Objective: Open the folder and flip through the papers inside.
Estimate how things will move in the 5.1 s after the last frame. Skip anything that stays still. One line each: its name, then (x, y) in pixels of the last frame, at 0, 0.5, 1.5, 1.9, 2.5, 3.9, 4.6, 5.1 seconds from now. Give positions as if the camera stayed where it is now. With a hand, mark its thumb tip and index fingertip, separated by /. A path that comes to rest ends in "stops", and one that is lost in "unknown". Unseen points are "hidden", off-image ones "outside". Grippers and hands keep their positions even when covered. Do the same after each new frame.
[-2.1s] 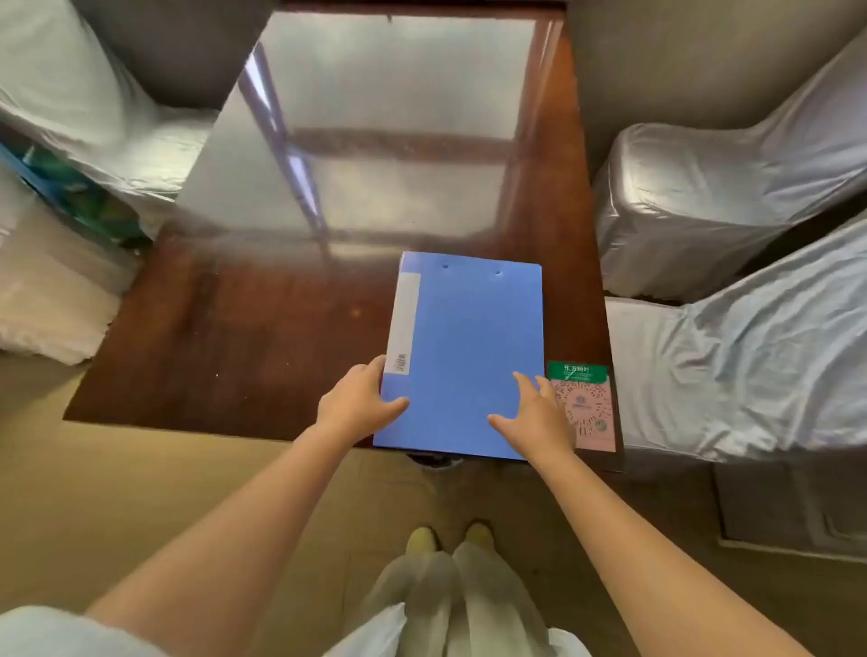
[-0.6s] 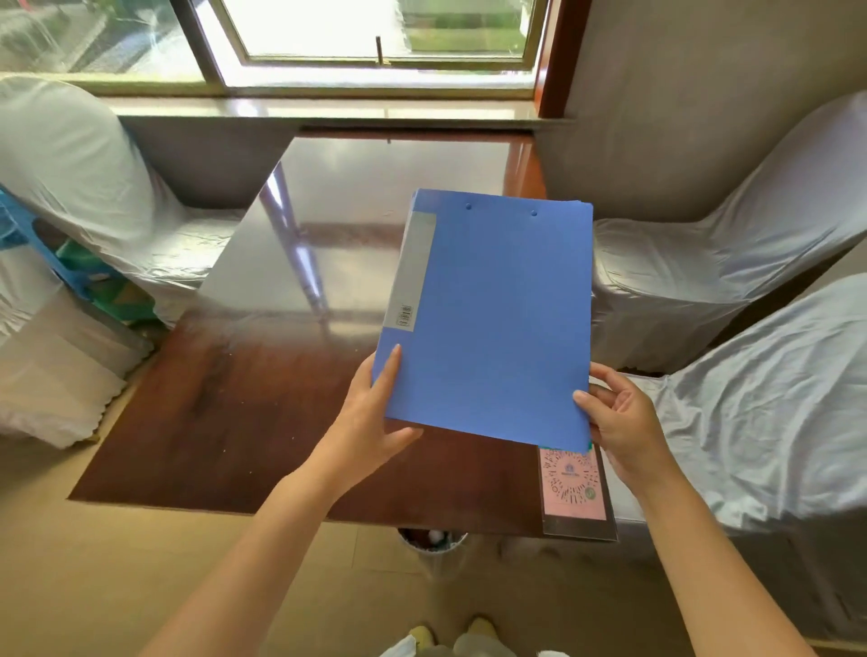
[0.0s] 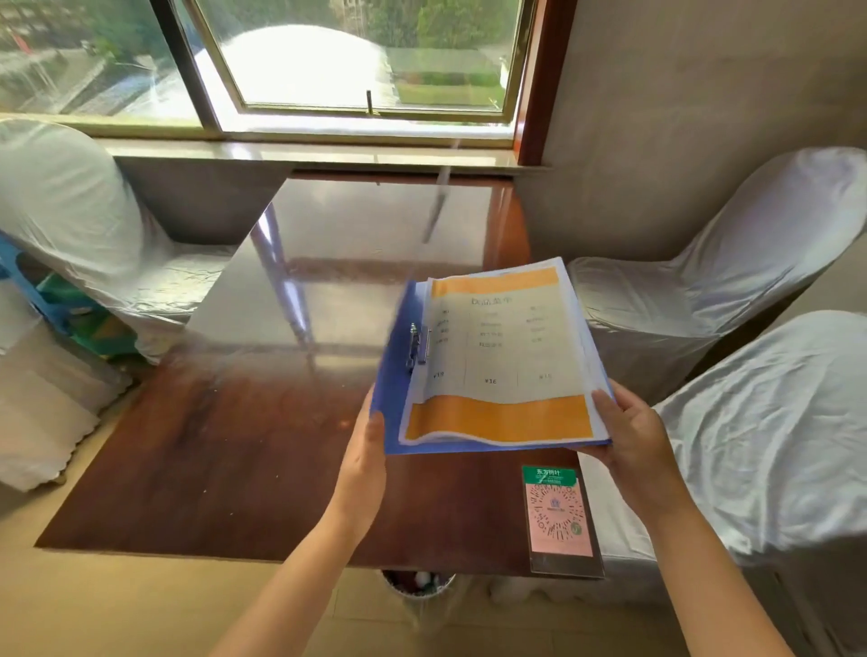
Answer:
blue folder: (481, 363) (398, 323) (380, 330) (398, 327) (413, 322) (389, 317) (417, 332) (411, 324)
orange-bordered menu sheet: (497, 355) (497, 355) (497, 313) (484, 290) (318, 318) (318, 318) hidden hidden
orange-bordered menu sheet: hidden hidden (575, 367) (575, 367) (575, 367) (517, 305) (333, 332) (333, 332)
illustrated drinks menu sheet: hidden hidden hidden hidden hidden hidden (568, 334) (547, 321)
left hand: (387, 411)/(393, 377) (382, 424)/(389, 407) (371, 455)/(369, 420) (398, 458)/(395, 416) (402, 454)/(402, 417) (379, 454)/(367, 403) (401, 463)/(396, 412) (381, 462)/(376, 413)
right hand: (591, 391)/(575, 378) (606, 407)/(604, 375) (574, 400)/(620, 335) (477, 372)/(518, 302) (450, 406)/(451, 354) (541, 368)/(506, 356) (447, 428)/(432, 377) (643, 441)/(632, 398)

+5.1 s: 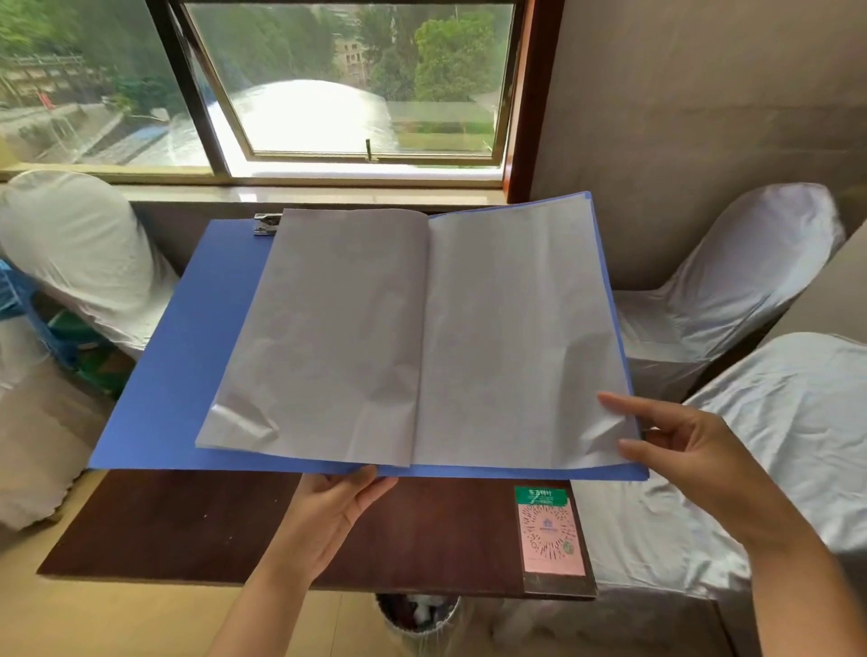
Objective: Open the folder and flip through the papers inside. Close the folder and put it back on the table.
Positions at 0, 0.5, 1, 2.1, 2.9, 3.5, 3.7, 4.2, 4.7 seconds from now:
blue folder: (400, 344) (381, 342) (385, 349) (387, 344) (362, 358) (464, 355) (451, 364) (447, 409) (440, 467)
illustrated drinks menu sheet: (519, 339) (505, 335) (454, 305) (325, 334) (303, 337) hidden hidden hidden hidden
left hand: (373, 472)/(369, 427) (369, 476)/(360, 424) (384, 479)/(369, 424) (360, 474)/(352, 421) (308, 401)/(351, 388) (347, 420)/(368, 413) (354, 413)/(366, 408) (353, 457)/(368, 460) (371, 521)/(363, 524)
right hand: (610, 445)/(596, 405) (591, 396)/(592, 380) (413, 414)/(412, 390) (577, 399)/(578, 354) (547, 416)/(546, 376) (549, 404)/(544, 364) (556, 386)/(526, 381) (524, 442)/(517, 433) (507, 501)/(516, 504)

